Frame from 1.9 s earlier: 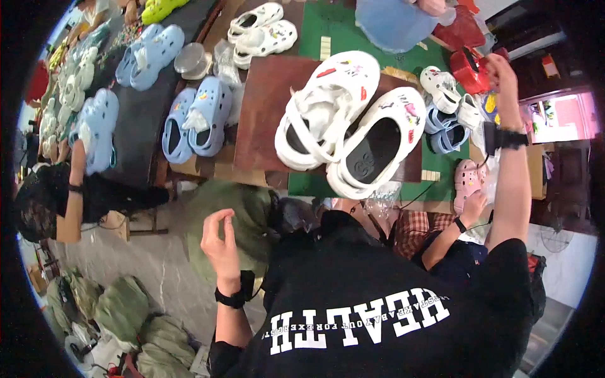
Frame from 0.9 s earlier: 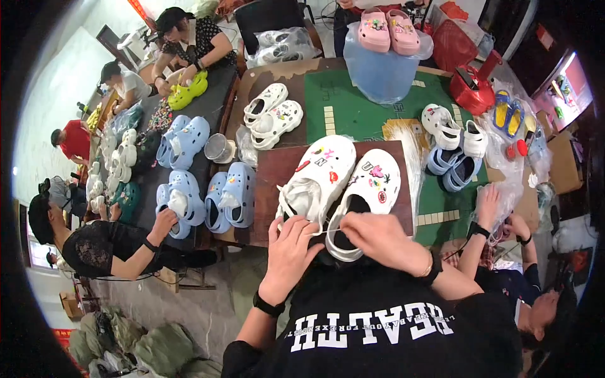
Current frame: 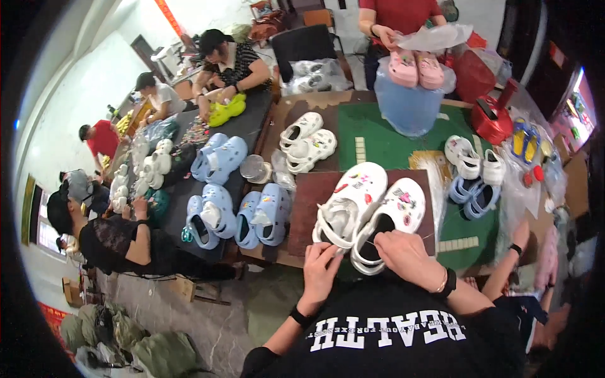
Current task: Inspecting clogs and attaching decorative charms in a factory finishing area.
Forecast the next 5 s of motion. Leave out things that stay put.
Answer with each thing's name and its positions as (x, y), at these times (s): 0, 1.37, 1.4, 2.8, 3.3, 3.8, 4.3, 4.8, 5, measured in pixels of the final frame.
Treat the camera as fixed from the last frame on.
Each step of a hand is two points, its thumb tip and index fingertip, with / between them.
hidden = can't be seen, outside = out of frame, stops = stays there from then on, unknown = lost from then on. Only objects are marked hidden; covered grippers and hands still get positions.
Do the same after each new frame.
thin white plastic loop tie: (357, 248) (339, 230) (342, 228) (382, 236) (380, 241) (387, 245) (380, 244) (364, 245) (368, 247)
left hand: (341, 257)/(336, 249) (335, 235)/(329, 230) (338, 235)/(333, 230) (355, 238)/(355, 232) (375, 251)/(375, 243) (381, 264)/(382, 256) (379, 262)/(376, 255) (359, 248)/(360, 246) (366, 251)/(365, 248)
right hand: (382, 250)/(384, 247) (356, 227)/(357, 222) (356, 226)/(358, 222) (424, 227)/(423, 231) (384, 244)/(384, 239) (392, 237)/(395, 235) (390, 246)/(389, 240) (370, 256)/(368, 242) (373, 255)/(370, 244)

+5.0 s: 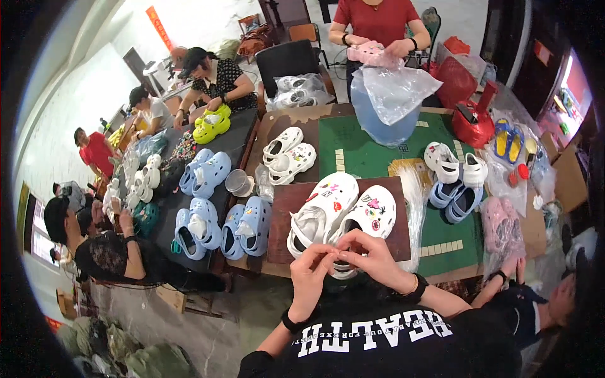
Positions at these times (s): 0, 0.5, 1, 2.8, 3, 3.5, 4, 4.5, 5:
pair of white clogs with colorful charms: (342, 220) (342, 220) (342, 220) (342, 220) (342, 220) (342, 220) (342, 220) (346, 219) (357, 222)
thin white plastic loop tie: (336, 249) (339, 250) (339, 253) (336, 253) (330, 256) (322, 257) (320, 260) hidden hidden
left hand: (334, 254)/(333, 251) (331, 257)/(330, 253) (334, 259)/(333, 254) (329, 258)/(328, 254) (326, 258)/(324, 257) (312, 260)/(308, 258) (309, 265)/(307, 262) (279, 233)/(280, 223) (298, 241)/(303, 240)
right hand: (341, 257)/(338, 247) (347, 252)/(348, 247) (343, 255)/(346, 250) (345, 255)/(343, 249) (342, 259)/(342, 253) (335, 264)/(336, 260) (334, 268)/(334, 265) (330, 249)/(330, 238) (347, 247)/(346, 232)

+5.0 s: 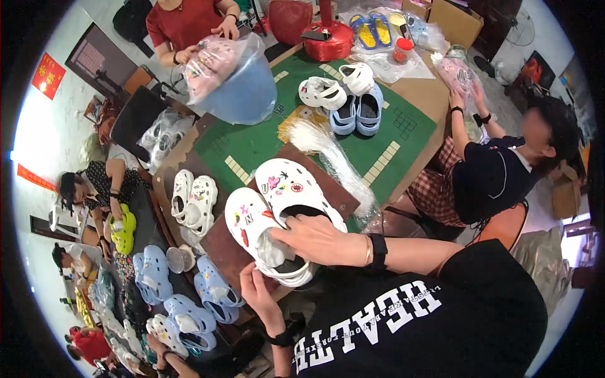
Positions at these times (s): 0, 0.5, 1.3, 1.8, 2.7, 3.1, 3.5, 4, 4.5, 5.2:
pair of white clogs with colorful charms: (282, 217) (343, 181) (419, 126) (433, 104) stops
pair of light blue clogs with rainbow charms: (216, 288) (216, 288) (216, 288) (216, 288) (216, 288) (216, 288) (219, 287) (198, 294) (201, 298) (209, 287)
left hand: (254, 271)/(257, 266) (311, 240)/(310, 229) (290, 345)/(288, 340) (320, 346)/(319, 342) (310, 338)/(310, 334) (217, 286)/(219, 282) (227, 306)/(220, 311) (221, 302)/(216, 307) (227, 300)/(222, 303) (225, 297)/(218, 300)
right hand: (294, 244)/(281, 234) (378, 180)/(367, 167) (431, 120)/(426, 119) (320, 188)/(296, 186) (320, 220)/(296, 215) (318, 226)/(299, 215) (316, 217)/(301, 199) (302, 214)/(296, 200) (306, 214)/(297, 201) (309, 210)/(298, 198)

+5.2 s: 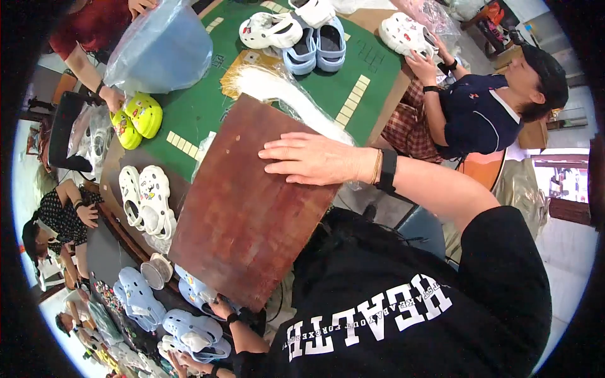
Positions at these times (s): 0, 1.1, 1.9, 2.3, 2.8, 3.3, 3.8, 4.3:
pair of light blue clogs with rainbow charms: (197, 288) (213, 305) (243, 217) (241, 211) (240, 213) (247, 233) (244, 212) (246, 204)
left hand: (217, 293)/(211, 298) (224, 322)/(224, 323) (268, 243)/(254, 257) (262, 234)/(232, 239) (254, 232)/(224, 236) (233, 271)/(236, 257) (259, 214)/(237, 227) (261, 195)/(234, 205)
right hand: (288, 180)/(270, 168) (291, 181)/(270, 170) (291, 155)/(271, 128) (288, 169)/(262, 137) (283, 103)/(278, 104) (237, 82)/(236, 79) (234, 56)/(228, 62) (259, 24)/(242, 23)

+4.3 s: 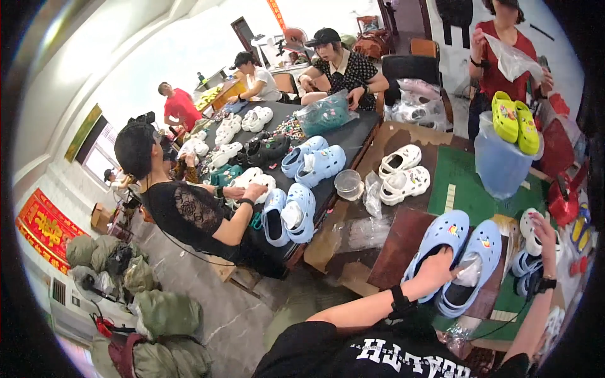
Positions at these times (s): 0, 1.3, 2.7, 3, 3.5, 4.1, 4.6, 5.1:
thin white plastic loop tie: hidden (452, 285) (439, 281) (445, 286) (455, 293) (446, 283) (441, 283) (442, 288)
left hand: (460, 269)/(448, 252) (427, 278)/(427, 272) (429, 283)/(432, 281) (426, 272)/(426, 268) (429, 265)/(430, 262) (436, 278)/(439, 275) (433, 284)/(436, 280) (436, 287)/(438, 284)
right hand: (542, 226)/(540, 214) (465, 293)/(466, 288) (447, 287)/(445, 283) (461, 303)/(464, 301) (495, 308)/(488, 305) (456, 290)/(453, 286) (448, 290)/(447, 286) (448, 290)/(443, 292)

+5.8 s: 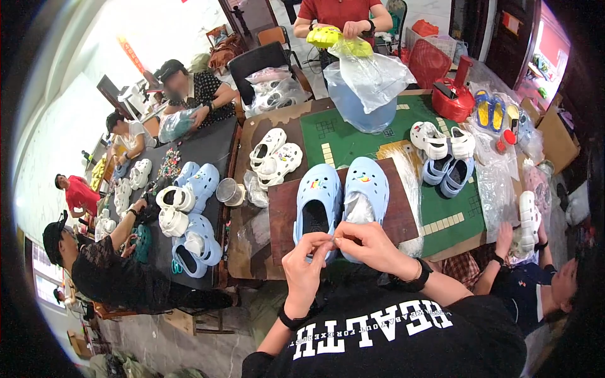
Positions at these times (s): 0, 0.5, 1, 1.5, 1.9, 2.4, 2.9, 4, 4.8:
pair of light blue clogs with rainbow charms: (341, 206) (341, 206) (341, 206) (341, 206) (341, 206) (344, 212) (335, 211) (441, 192) (465, 203)
thin white plastic loop tie: (334, 240) (328, 245) (324, 249) (328, 251) (323, 239) hidden hidden (467, 185) (471, 202)
left hand: (329, 241)/(328, 237) (323, 247)/(321, 249) (320, 252)/(319, 252) (319, 252)/(318, 252) (308, 243)/(312, 236) (278, 209)/(278, 205) (280, 221)/(281, 214) (264, 280)/(267, 276) (273, 310)/(276, 307)

